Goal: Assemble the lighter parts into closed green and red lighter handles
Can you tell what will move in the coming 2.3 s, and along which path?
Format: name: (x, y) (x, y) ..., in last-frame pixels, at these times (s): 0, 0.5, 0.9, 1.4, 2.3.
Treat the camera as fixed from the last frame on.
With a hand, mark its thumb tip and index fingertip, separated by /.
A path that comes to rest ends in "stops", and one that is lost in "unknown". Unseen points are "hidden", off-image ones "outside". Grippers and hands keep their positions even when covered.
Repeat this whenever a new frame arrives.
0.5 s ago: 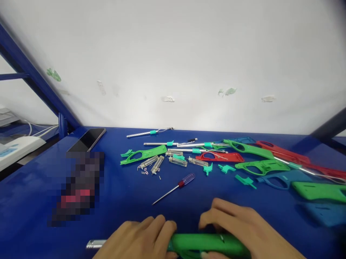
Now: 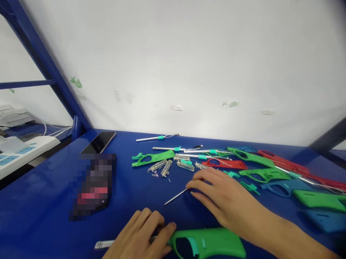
green lighter with metal nozzle: hidden hidden (207, 241) (185, 248) (179, 232)
right hand: (196, 191)/(187, 191) (170, 181)/(171, 174) (172, 176)/(173, 180) unknown

